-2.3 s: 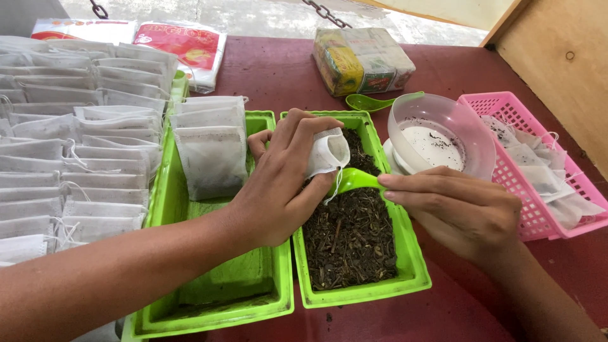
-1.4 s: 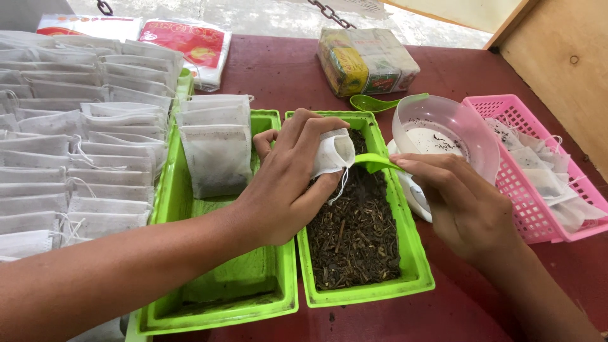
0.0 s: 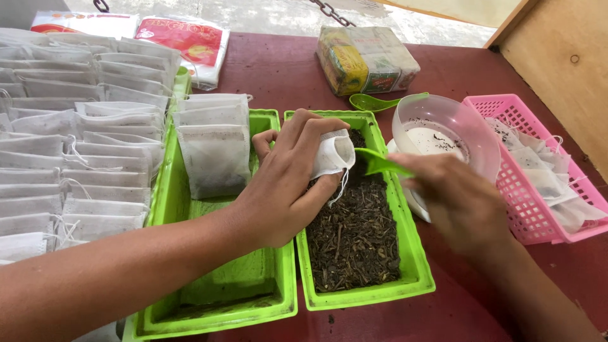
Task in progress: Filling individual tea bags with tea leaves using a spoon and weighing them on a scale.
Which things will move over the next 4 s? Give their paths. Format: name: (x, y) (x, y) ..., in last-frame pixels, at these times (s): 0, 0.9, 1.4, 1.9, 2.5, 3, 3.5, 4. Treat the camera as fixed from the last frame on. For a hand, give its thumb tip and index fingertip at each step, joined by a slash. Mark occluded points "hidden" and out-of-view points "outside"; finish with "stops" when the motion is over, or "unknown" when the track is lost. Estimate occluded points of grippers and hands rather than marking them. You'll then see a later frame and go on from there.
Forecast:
green plastic spoon: (385, 164) (387, 182) (404, 167) (404, 162) (404, 164) (403, 167) (406, 170) (405, 174)
white drawstring tea bag with leaves: (330, 155) (331, 156) (330, 156) (332, 156) (332, 155) (332, 156) (333, 157) (337, 175)
left hand: (332, 176)/(348, 135) (333, 177)/(348, 135) (333, 177)/(347, 137) (334, 177)/(348, 138) (335, 179)/(350, 135) (334, 179)/(348, 135) (336, 180)/(349, 137) (347, 197)/(354, 160)
right hand: (414, 185)/(398, 163) (416, 170)/(405, 156) (453, 145)/(434, 141) (456, 140)/(438, 138) (461, 138)/(439, 141) (456, 141)/(437, 141) (460, 140)/(440, 140) (459, 147)/(439, 141)

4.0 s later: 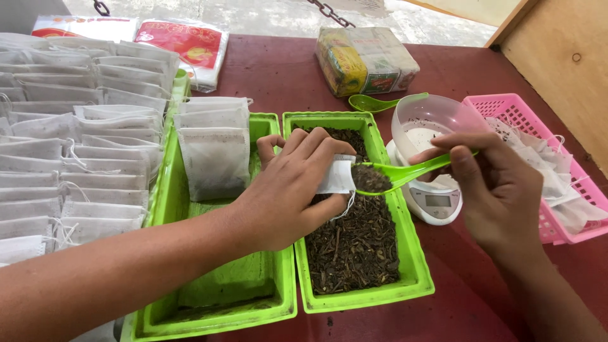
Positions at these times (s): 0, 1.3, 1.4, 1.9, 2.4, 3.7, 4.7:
green plastic spoon: (401, 175) (419, 141) (432, 124) (406, 155) (382, 184) stops
white drawstring tea bag with leaves: (334, 176) (335, 149) (336, 145) (379, 177) (388, 189) (411, 167) (394, 176)
left hand: (344, 197)/(352, 161) (333, 149)/(361, 134) (332, 143)/(365, 133) (372, 168)/(399, 148) (386, 190)/(380, 162) (378, 211)/(366, 198) (374, 201)/(381, 173)
right hand: (456, 147)/(437, 141) (465, 174)/(475, 177) (476, 162)/(496, 151) (396, 194)/(410, 193) (411, 202)/(412, 211) (399, 206)/(397, 190) (419, 192)/(422, 192)

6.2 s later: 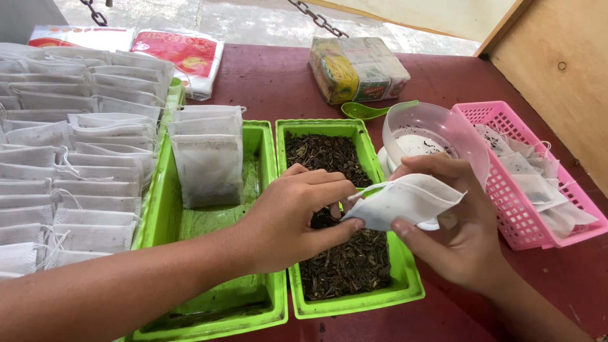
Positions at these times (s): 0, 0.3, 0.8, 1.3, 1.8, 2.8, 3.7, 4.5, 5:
white drawstring tea bag with leaves: (404, 202) (404, 207) (404, 212) (402, 212) (399, 178) (379, 177) (465, 134) (438, 144) (438, 144)
left hand: (361, 224)/(350, 216) (361, 229)/(362, 218) (360, 227)/(364, 214) (360, 226)/(362, 215) (356, 202)/(357, 196) (364, 214)/(330, 211) (445, 130)/(432, 121) (430, 110)/(422, 100) (425, 109)/(426, 108)
right hand: (395, 223)/(412, 165) (396, 219)/(407, 148) (402, 218)/(413, 171) (399, 218)/(412, 169) (405, 223)/(443, 132) (376, 221)/(377, 183) (486, 128)/(498, 112) (489, 127)/(501, 118) (469, 129)/(473, 133)

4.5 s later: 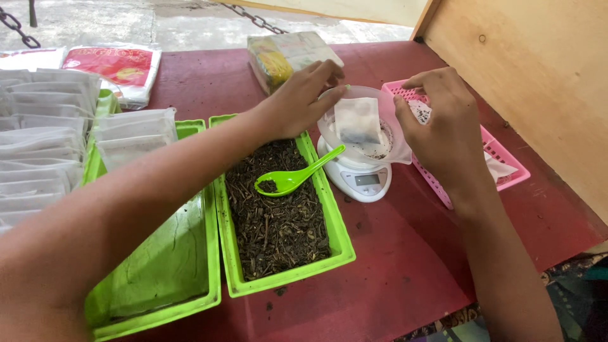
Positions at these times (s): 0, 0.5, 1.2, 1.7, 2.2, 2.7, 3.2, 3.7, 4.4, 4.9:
left hand: (347, 90)/(343, 83) (339, 89)/(346, 89) (344, 91)/(341, 126) (345, 96)/(343, 126) (346, 94)/(344, 126) (344, 97)/(346, 127) (348, 104)/(348, 124) stops
right hand: (398, 98)/(405, 89) (389, 103)/(396, 108) (378, 106)/(370, 116) (378, 105)/(371, 124) (383, 97)/(371, 119) (385, 93)/(369, 119) (381, 98)/(370, 121) (383, 98)/(369, 121) stops

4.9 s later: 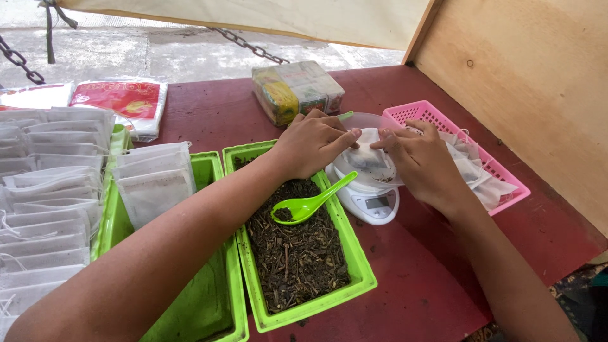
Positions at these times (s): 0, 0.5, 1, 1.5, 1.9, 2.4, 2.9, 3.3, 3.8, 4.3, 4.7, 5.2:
white drawstring tea bag with leaves: (367, 150) (367, 149) (377, 117) (312, 178) (170, 246) (149, 240) (153, 235) (154, 221) stops
empty white drawstring tea bag: hidden hidden hidden hidden hidden hidden hidden hidden hidden (462, 164) (445, 122) (323, 197)
left hand: (356, 133)/(358, 150) (357, 127)/(358, 125) (373, 123)/(363, 115) (309, 170)/(289, 170) (158, 237)/(151, 244) (133, 236)/(118, 220) (144, 217)/(143, 200) (237, 183)/(245, 147) (464, 171)/(439, 165) (458, 149)/(457, 130) (418, 132)/(440, 102) (311, 204)/(302, 199)
right hand: (388, 129)/(373, 150) (389, 129)/(381, 145) (406, 116)/(400, 115) (356, 192)/(339, 167) (220, 240)/(203, 230) (188, 237)/(192, 227) (233, 203)/(227, 194) (453, 107)/(454, 110) (480, 185)/(456, 183) (487, 157)/(466, 146) (482, 104)/(470, 108) (345, 186)/(349, 164)

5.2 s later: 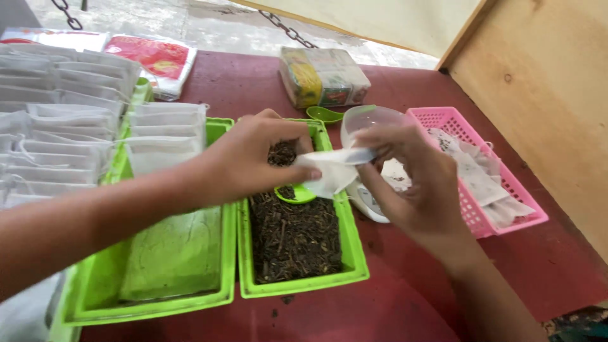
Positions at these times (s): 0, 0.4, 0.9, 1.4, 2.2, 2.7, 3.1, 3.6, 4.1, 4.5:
empty white drawstring tea bag: (330, 171) (311, 167) (314, 176) (308, 173) (314, 154) (322, 165) (329, 156) (298, 174) (307, 156) (311, 179)
left hand: (316, 177)/(308, 171) (304, 161)/(306, 156) (308, 163)/(297, 178) (316, 174)/(319, 164) (311, 160)/(316, 146) (309, 151)/(306, 149) (313, 170)/(325, 156) (308, 150)/(288, 180) (310, 189)/(301, 122) (311, 213)/(330, 128)
right hand: (354, 164)/(361, 140) (330, 181)/(337, 151) (327, 200)/(351, 150) (343, 172)/(355, 146) (336, 177)/(346, 176) (345, 176)/(355, 181) (356, 170)/(357, 166) (323, 202)/(348, 176) (337, 181)/(340, 178) (325, 195)/(323, 177)

